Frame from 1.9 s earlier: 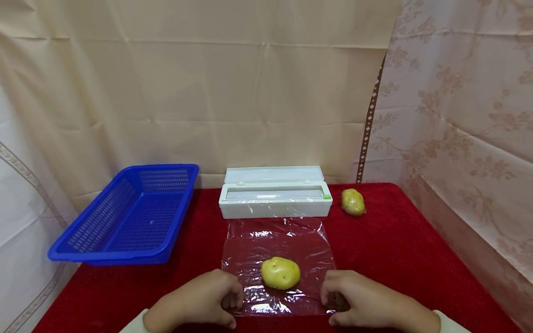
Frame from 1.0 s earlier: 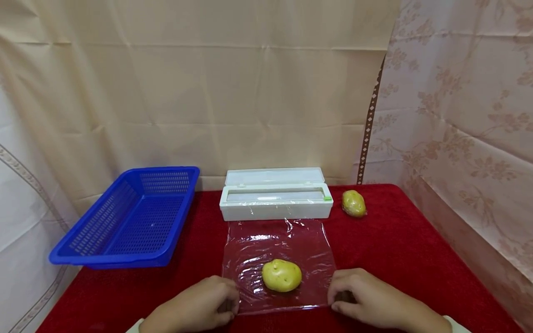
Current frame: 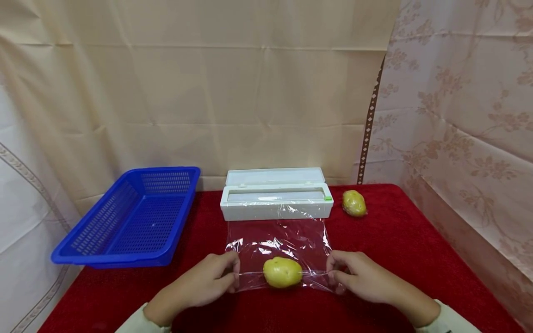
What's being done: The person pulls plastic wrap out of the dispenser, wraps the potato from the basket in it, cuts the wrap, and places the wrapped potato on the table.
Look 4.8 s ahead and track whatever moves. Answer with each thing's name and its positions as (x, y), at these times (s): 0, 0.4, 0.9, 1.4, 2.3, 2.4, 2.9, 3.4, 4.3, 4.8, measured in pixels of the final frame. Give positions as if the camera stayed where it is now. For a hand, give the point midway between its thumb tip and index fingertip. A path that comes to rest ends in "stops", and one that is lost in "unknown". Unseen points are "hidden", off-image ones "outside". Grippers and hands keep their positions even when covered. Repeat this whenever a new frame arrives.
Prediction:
yellow potato: (282, 272) (282, 267) (281, 260) (281, 259) (281, 259) (281, 259) (281, 259) (281, 260) (283, 274) (283, 275)
left hand: (237, 276) (240, 263) (243, 258) (246, 259) (247, 263) (247, 263) (246, 275) (243, 268) (245, 277) (276, 282)
right hand: (330, 276) (327, 268) (322, 258) (318, 257) (316, 260) (317, 261) (321, 270) (322, 270) (322, 273) (303, 287)

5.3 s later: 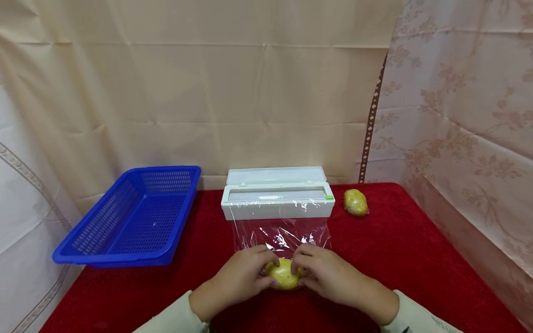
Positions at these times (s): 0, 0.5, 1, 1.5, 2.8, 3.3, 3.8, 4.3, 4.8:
yellow potato: (284, 274) (284, 269) (283, 259) (282, 256) (280, 244) (280, 238) (280, 236) (280, 237) (283, 240)
clear plastic wrap sheet: (282, 245) (281, 243) (281, 239) (282, 238) (280, 232) (279, 229) (279, 227) (281, 227) (313, 233)
left hand: (279, 275) (277, 265) (273, 250) (275, 246) (273, 246) (271, 239) (273, 236) (273, 233) (282, 219)
right hand: (298, 280) (296, 268) (293, 259) (291, 259) (287, 245) (289, 240) (288, 238) (290, 235) (316, 198)

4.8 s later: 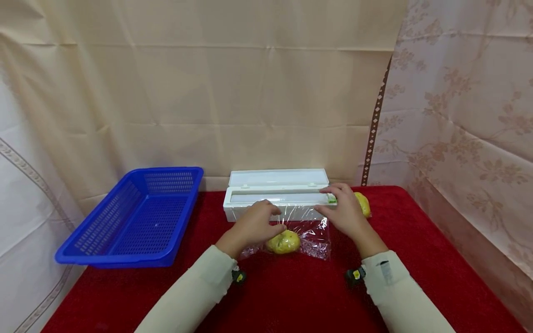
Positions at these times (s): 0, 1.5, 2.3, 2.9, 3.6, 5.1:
small green cutter slider: (331, 199) hidden hidden hidden (310, 201) (283, 201)
left hand: (284, 221) (334, 200) (328, 202) (325, 201) (309, 201) (282, 201)
right hand: (318, 201) (329, 200) stops

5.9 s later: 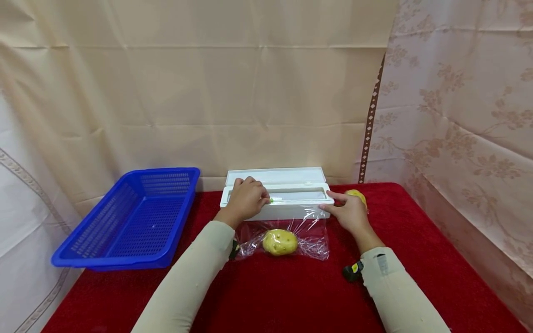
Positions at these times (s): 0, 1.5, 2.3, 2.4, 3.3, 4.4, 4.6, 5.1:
clear plastic wrap sheet: (281, 234) (281, 234) (281, 234) (281, 234) (280, 233) (280, 239) (280, 239) (281, 245)
small green cutter slider: (270, 201) (232, 201) (228, 202) (225, 202) hidden hidden (225, 202) (225, 202)
left hand: (270, 201) (231, 202) (227, 202) (226, 202) (236, 206) (232, 214) (232, 219) (231, 238)
right hand: (325, 198) (326, 197) (326, 198) (326, 198) (325, 197) (329, 213) (332, 219) (338, 237)

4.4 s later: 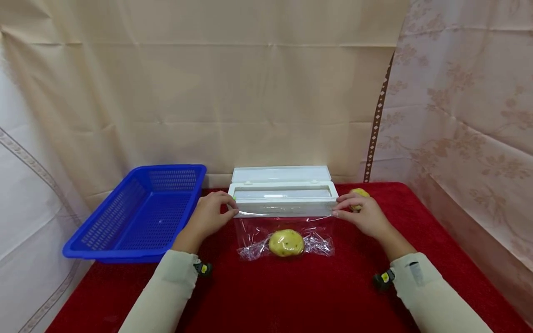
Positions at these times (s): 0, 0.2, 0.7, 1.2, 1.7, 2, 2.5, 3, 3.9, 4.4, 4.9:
clear plastic wrap sheet: (286, 236) (286, 237) (287, 243) (287, 244) (287, 243) (287, 243) (287, 242) (287, 242) (288, 243) (294, 251) (291, 259)
left hand: (239, 211) (238, 216) (237, 234) (236, 252) (240, 250) (248, 239) (255, 244) (247, 243) (283, 257) (281, 251) (279, 246)
right hand: (334, 212) (337, 217) (343, 235) (341, 253) (338, 249) (328, 231) (311, 238) (310, 237) (290, 234) (296, 238) (299, 245)

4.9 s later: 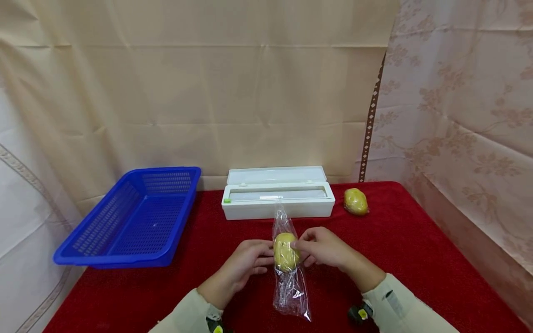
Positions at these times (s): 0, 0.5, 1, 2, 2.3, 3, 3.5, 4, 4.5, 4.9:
clear plastic wrap sheet: (287, 260) (287, 264) (287, 264) (287, 262) (286, 259) (284, 252) stops
left hand: (275, 248) (274, 251) (270, 252) (282, 274) (280, 271) (282, 267) (282, 257) (277, 251) (277, 242) (281, 245)
right hand: (295, 246) (294, 252) (297, 249) (295, 279) (299, 275) (291, 266) (295, 253) (294, 249) (291, 250) (288, 253)

